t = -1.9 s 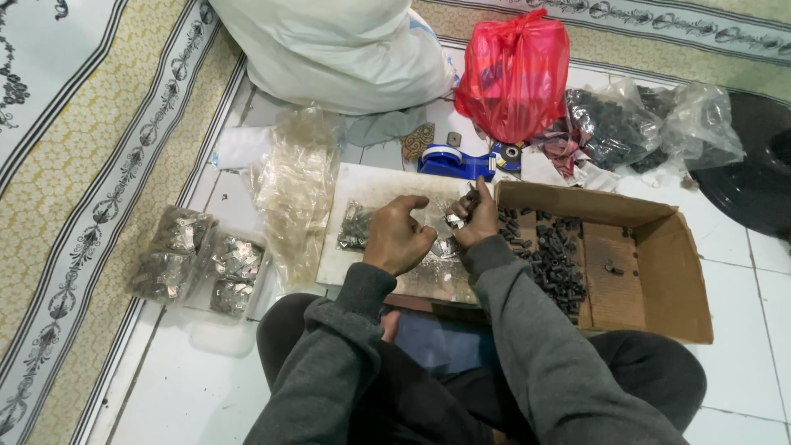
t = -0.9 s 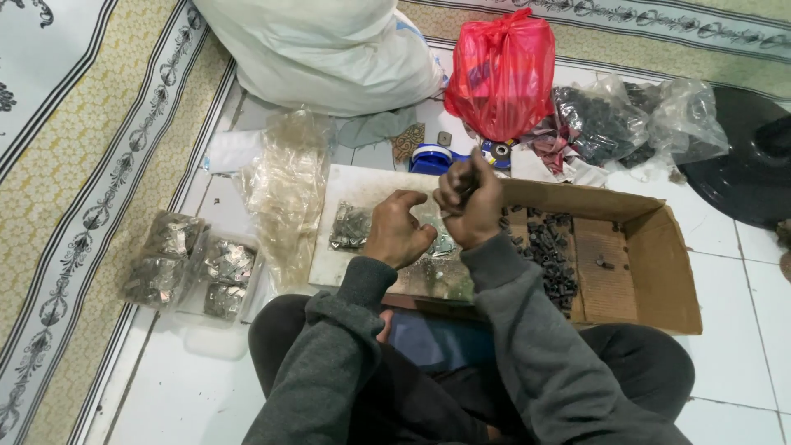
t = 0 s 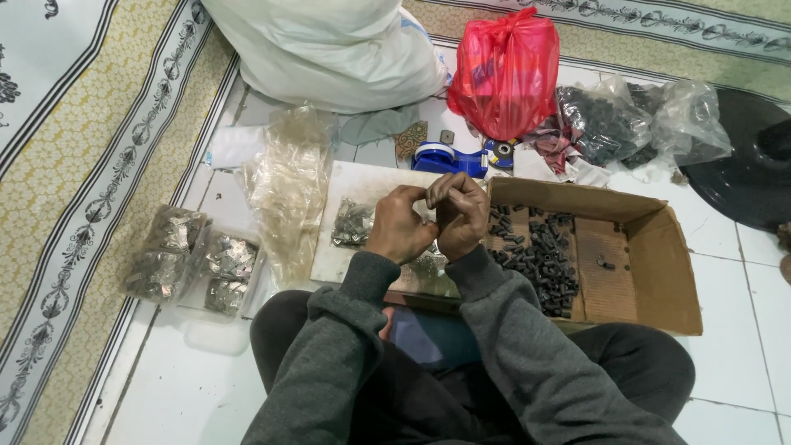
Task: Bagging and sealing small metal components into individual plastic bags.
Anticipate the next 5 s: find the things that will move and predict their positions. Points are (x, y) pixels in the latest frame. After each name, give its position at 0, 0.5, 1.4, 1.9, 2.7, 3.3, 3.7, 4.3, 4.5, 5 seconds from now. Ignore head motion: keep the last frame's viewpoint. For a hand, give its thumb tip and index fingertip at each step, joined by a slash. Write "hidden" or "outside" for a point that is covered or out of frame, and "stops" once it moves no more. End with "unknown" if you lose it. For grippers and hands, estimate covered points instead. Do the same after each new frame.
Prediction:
bunch of small shiny metal pieces: (442, 204) (438, 241) (438, 241) (443, 238) (447, 238) (434, 229) (434, 235) (468, 209) (472, 191) (430, 203)
left hand: (425, 221)/(428, 195) (418, 221)/(416, 192) (412, 225)/(411, 196) (413, 226)/(413, 198) (422, 227)/(421, 197) (413, 227)/(411, 197) (414, 226)/(412, 197) (419, 224)/(420, 195) stops
right hand: (452, 192)/(446, 201) (481, 180)/(473, 158) (442, 224)/(435, 215) (445, 214)/(442, 201) (469, 217)/(477, 202) (424, 231)/(427, 222) (413, 228)/(429, 234) (485, 182)/(476, 195) (485, 156)/(484, 180) (438, 175)/(449, 194)

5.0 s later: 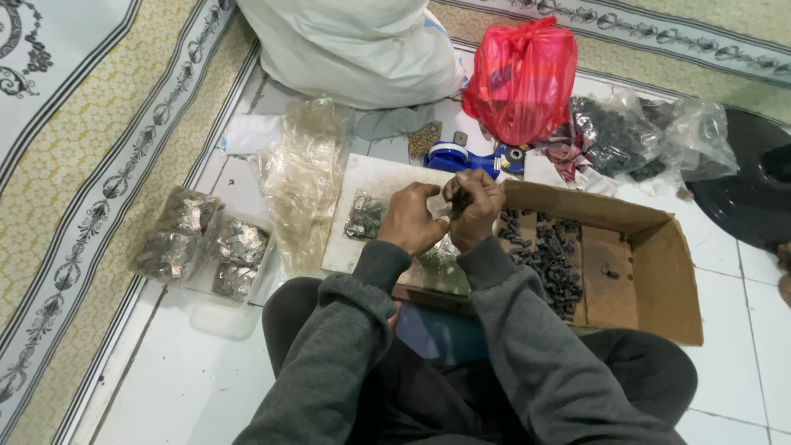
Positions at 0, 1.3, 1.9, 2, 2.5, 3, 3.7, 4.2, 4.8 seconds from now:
bunch of small shiny metal pieces: (457, 199) (442, 238) (433, 228) (435, 224) (442, 229) (460, 223) (443, 214) (441, 215) (454, 240)
left hand: (438, 221)/(437, 189) (409, 205)/(414, 176) (410, 212)/(415, 184) (412, 213)/(417, 184) (417, 215)/(421, 187) (420, 217)/(424, 187) (425, 223)/(426, 188) stops
right hand: (459, 174)/(468, 194) (432, 252)/(455, 230) (419, 235)/(424, 231) (427, 234)/(422, 231) (436, 235)/(443, 226) (452, 222)/(454, 217) (439, 209)/(433, 200) (439, 208)/(429, 200) (439, 244)/(452, 230)

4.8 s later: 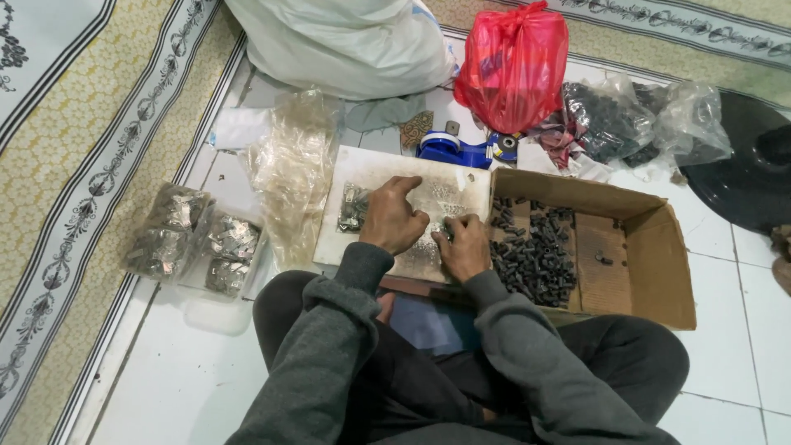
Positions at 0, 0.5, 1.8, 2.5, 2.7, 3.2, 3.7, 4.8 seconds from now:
small clear plastic bag of metal pieces: (357, 208) (358, 207) (361, 208) (359, 208) (360, 208) (361, 207) (360, 207) (420, 203)
bunch of small shiny metal pieces: (447, 230) (448, 232) (431, 205) hidden hidden hidden hidden hidden
left hand: (417, 212)/(419, 179) (416, 211)/(418, 180) (420, 211)/(421, 179) (418, 212)/(425, 196) (418, 212)/(429, 208) (423, 212)/(432, 206) (421, 211)/(427, 198) (395, 170)/(392, 184)
right hand: (434, 235)/(447, 220) (442, 233)/(445, 228) (432, 200)/(424, 192) (431, 200)/(432, 191) (433, 206)/(437, 197) (436, 219)/(441, 211) (438, 207)/(441, 186) (452, 166)/(451, 156)

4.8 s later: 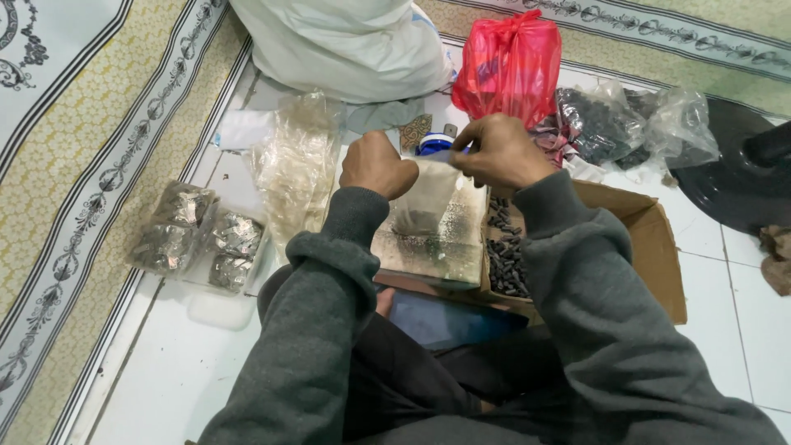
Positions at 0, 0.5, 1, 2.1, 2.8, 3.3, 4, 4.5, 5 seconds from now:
small clear plastic bag of metal pieces: (420, 198) (427, 192) (428, 189) (418, 215) (425, 222) (424, 227) stops
left hand: (397, 166)/(394, 179) (425, 211)/(407, 143) (424, 161)/(419, 176) (418, 243)/(421, 217) (424, 240)/(413, 243) (418, 253)/(412, 263) (402, 260)/(398, 263) (406, 263)/(403, 264) (410, 259)/(409, 269)
right hand: (451, 162)/(451, 153) (460, 155)/(455, 147) (445, 167)/(444, 165) (419, 245)/(420, 206) (443, 243)/(448, 245) (444, 250)/(445, 251) (447, 257)/(460, 233) (435, 272)/(431, 247) (447, 255)/(462, 233)

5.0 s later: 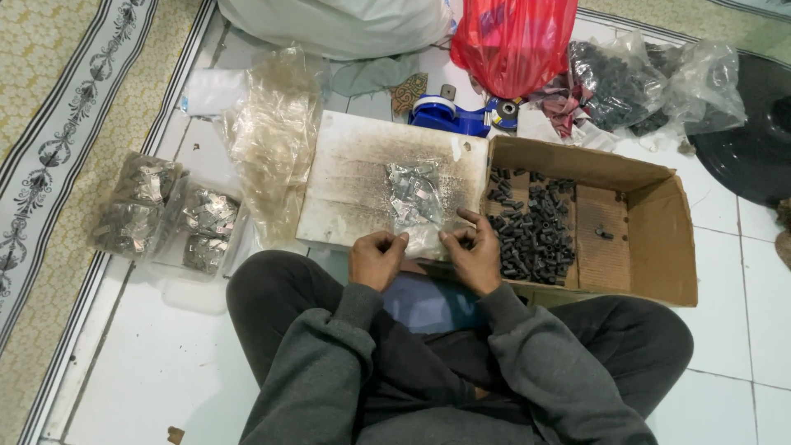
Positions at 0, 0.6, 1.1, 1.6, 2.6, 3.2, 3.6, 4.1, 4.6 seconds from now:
small clear plastic bag of metal pieces: (417, 205) (416, 203) (414, 203) (419, 197) (416, 174) (415, 180) stops
left hand: (403, 238)/(402, 248) (396, 240)/(390, 244) (422, 268)/(421, 228) (408, 232)/(411, 225) (405, 195)/(403, 188) (400, 204)/(392, 200) (397, 198)/(391, 204) (390, 197)/(388, 205) (398, 207)/(385, 185)
right hand: (443, 233)/(460, 209) (424, 266)/(416, 241) (431, 254)/(423, 245) (454, 228)/(449, 214) (446, 194)/(445, 186) (434, 203)/(439, 194) (433, 201)/(439, 197) (437, 195)/(440, 194) (421, 220)/(416, 208)

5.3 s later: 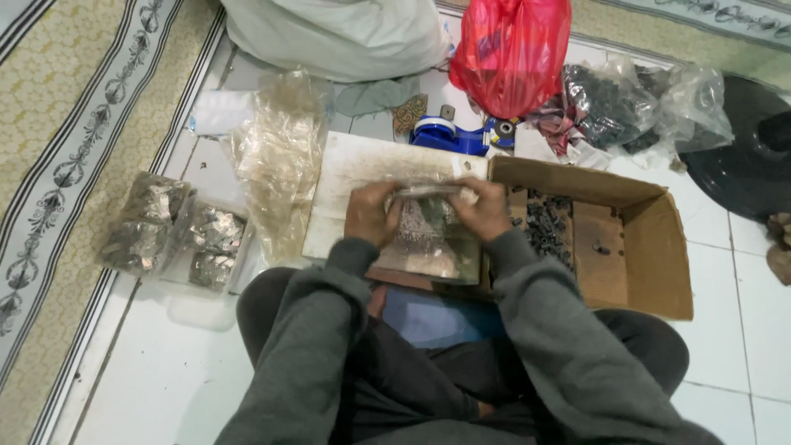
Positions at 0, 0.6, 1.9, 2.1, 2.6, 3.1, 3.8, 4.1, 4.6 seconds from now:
small clear plastic bag of metal pieces: (426, 192) (424, 182) (418, 200) (418, 198) (412, 197) (412, 196) (412, 199) (417, 196) (421, 197)
left hand: (400, 197)/(403, 189) (404, 190)/(401, 184) (401, 197)/(392, 186) (406, 199)/(400, 185) (408, 207)/(408, 175) (417, 206)/(406, 178) (408, 212)/(407, 177) (412, 205)/(404, 176) (406, 226)/(410, 180)
right hand: (443, 194)/(443, 185) (446, 187)/(447, 177) (440, 197)/(451, 180) (428, 197)/(434, 174) (401, 210)/(413, 173) (399, 214)/(414, 173) (406, 205)/(413, 175) (426, 217)/(417, 174) (423, 225)/(422, 184)

